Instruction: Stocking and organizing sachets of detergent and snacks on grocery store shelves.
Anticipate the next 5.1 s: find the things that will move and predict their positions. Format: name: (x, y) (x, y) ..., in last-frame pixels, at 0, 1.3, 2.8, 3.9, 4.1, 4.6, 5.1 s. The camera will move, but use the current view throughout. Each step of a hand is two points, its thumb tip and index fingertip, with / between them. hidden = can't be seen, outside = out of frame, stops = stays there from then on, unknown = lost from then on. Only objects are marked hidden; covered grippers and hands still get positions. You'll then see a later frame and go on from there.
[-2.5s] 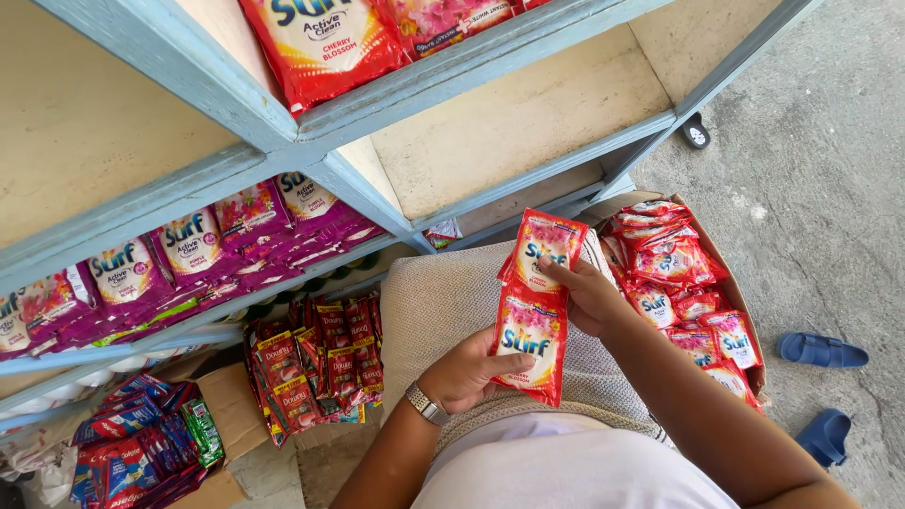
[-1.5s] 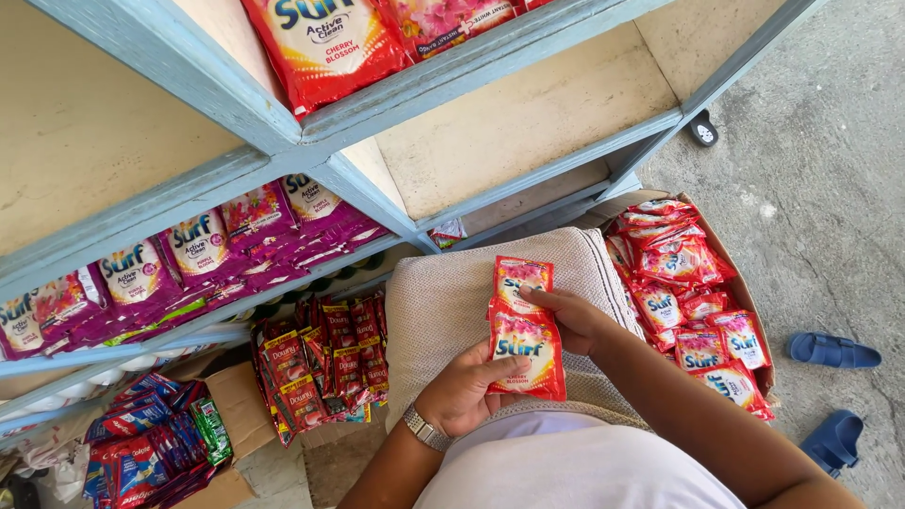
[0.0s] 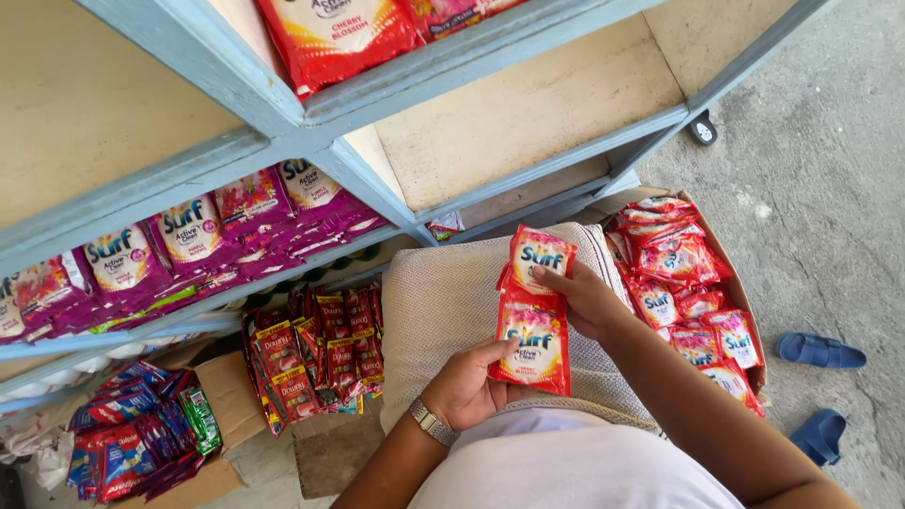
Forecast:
red Surf detergent sachet strip: (534, 308) (520, 314) (525, 328) (856, 95) outside outside outside
left hand: (509, 332)/(534, 336) (518, 335)/(504, 289) (525, 341)/(523, 317) (692, 131)/(676, 70) outside outside outside
right hand: (538, 266)/(529, 262) (529, 289)/(533, 253) (568, 320)/(573, 311) (775, 166)/(778, 101) outside outside outside

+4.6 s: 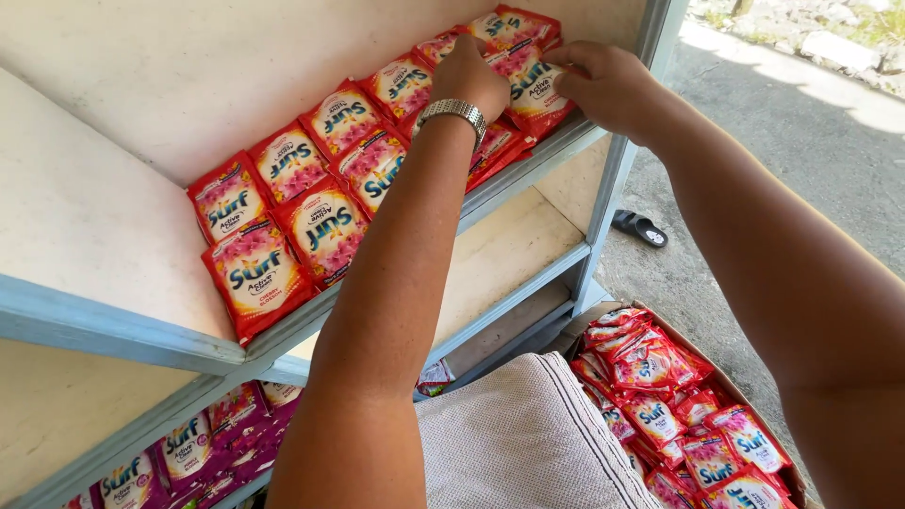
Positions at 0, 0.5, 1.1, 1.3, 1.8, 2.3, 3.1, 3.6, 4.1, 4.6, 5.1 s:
red Surf detergent sachet strip: (530, 85) (534, 91) (543, 82) (543, 81) (511, 92) (503, 103) (486, 126) (486, 126) (505, 96) (511, 93) (511, 100)
left hand: (504, 78)/(478, 45) (528, 91)/(504, 51) (557, 84)/(522, 50) (554, 86)/(519, 50) (463, 197)/(407, 138) (374, 269)/(305, 224) (365, 277)/(332, 235) (358, 278)/(326, 237) (454, 243)/(401, 171) (455, 248)/(396, 165) (455, 246)/(395, 165)
right hand: (556, 78)/(550, 57) (560, 67)/(546, 54) (590, 72)/(564, 42) (585, 60)/(570, 32) (562, 62)/(538, 43) (561, 59)/(548, 46) (468, 123)/(466, 88) (415, 171)/(404, 131) (516, 94)/(512, 57) (509, 107)/(506, 66) (411, 155)/(400, 115)

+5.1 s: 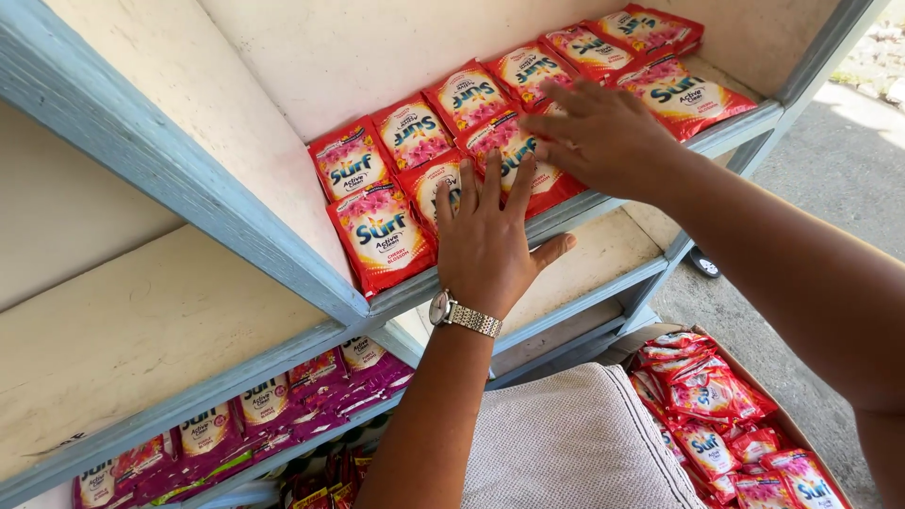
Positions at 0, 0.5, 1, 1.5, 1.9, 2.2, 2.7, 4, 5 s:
red Surf detergent sachet strip: outside outside outside (761, 493) (752, 482) (742, 457) (763, 421) (522, 443) (478, 413)
left hand: (576, 241)/(529, 155) (570, 234)/(515, 143) (540, 266)/(536, 195) (572, 435)/(560, 401) (590, 449)/(579, 423) (619, 461)/(612, 436) (665, 455)/(664, 440) (478, 394)/(499, 389) (447, 404)/(457, 387)
right hand: (539, 148)/(528, 109) (553, 180)/(540, 137) (635, 316)/(622, 277) (770, 505)/(797, 483) (758, 491)/(781, 482) (743, 465)/(759, 451) (766, 437)/(779, 422) outside/(594, 507) (566, 450)/(573, 441)

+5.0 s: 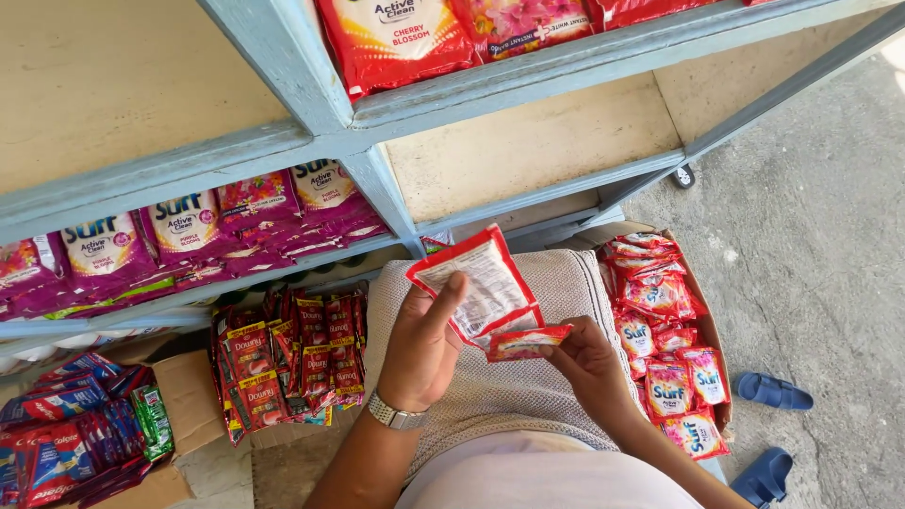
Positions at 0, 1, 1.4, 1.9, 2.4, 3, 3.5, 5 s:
red Surf detergent sachet strip: (488, 297) (424, 361) (435, 358) (441, 354) (460, 374) (462, 370) (459, 362) (522, 380)
left hand: (455, 280)/(467, 264) (340, 280)/(344, 265) (350, 281)/(356, 266) (386, 289)/(390, 276) (451, 385)/(466, 360) (451, 384)/(442, 330) (466, 391)/(463, 369) (493, 356)/(521, 366)
right hand: (548, 352)/(557, 344) (523, 445)/(511, 425) (521, 454)/(511, 433) (524, 447)/(508, 430) (526, 444)/(508, 428) (524, 444)/(507, 430) (523, 442)/(504, 427) (534, 389)/(526, 371)

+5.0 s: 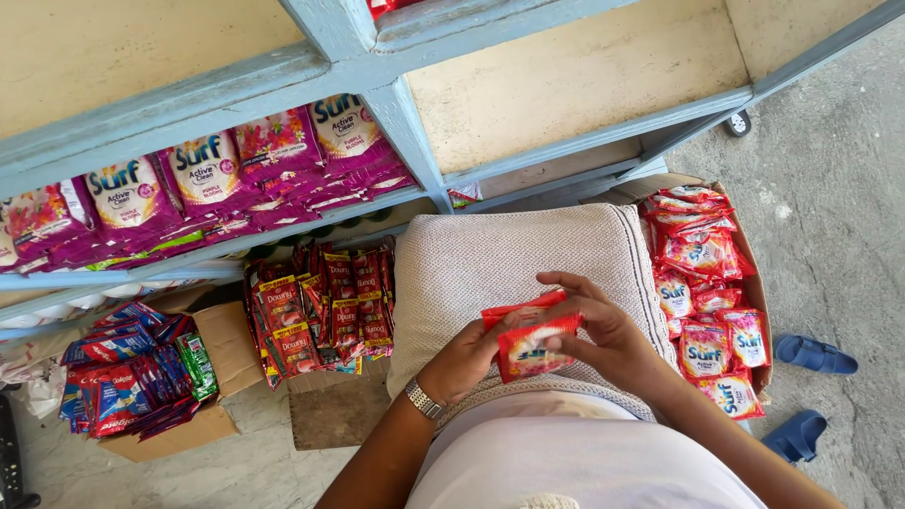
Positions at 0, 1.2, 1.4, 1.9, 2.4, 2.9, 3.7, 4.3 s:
red Surf detergent sachet strip: (534, 339) (613, 195) (659, 42) outside outside outside outside outside
left hand: (506, 315)/(536, 325) (578, 178)/(580, 122) outside outside outside outside outside (609, 201)/(641, 171)
right hand: (547, 348)/(539, 330) (641, 250)/(656, 172) (668, 129)/(693, 48) outside outside outside outside outside

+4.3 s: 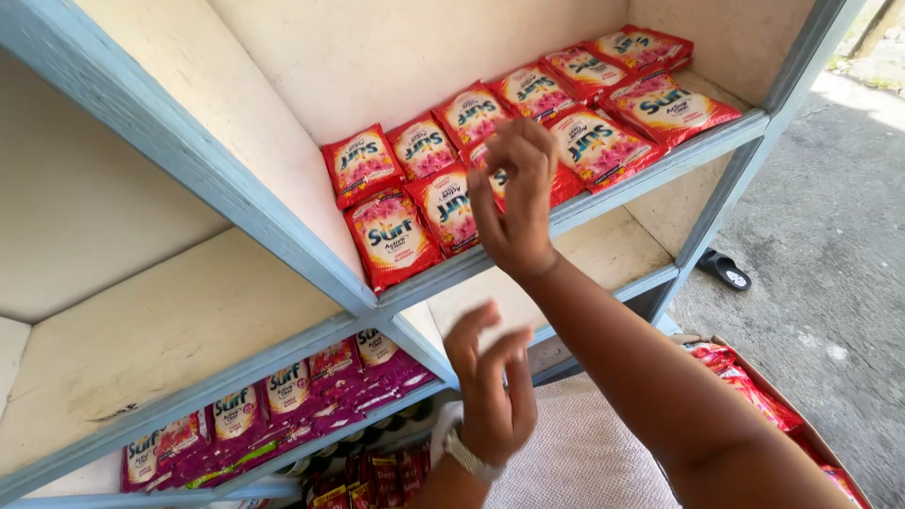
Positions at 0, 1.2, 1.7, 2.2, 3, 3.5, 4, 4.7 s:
red Surf detergent sachet strip: hidden outside (768, 495) (733, 404) (629, 401) (598, 445) (562, 426) (571, 429)
left hand: (516, 343)/(521, 323) (611, 461)/(625, 452) (607, 455)/(617, 447) (617, 437)/(627, 421) (593, 449)/(582, 433) (564, 452)/(565, 445) (538, 439)/(537, 426) (538, 442)/(531, 426)
right hand: (479, 169)/(491, 139) outside (781, 481)/(805, 486) (741, 405)/(762, 405) (661, 372)/(679, 368) (620, 396)/(603, 394) (576, 448)/(564, 420) (567, 443)/(558, 415)

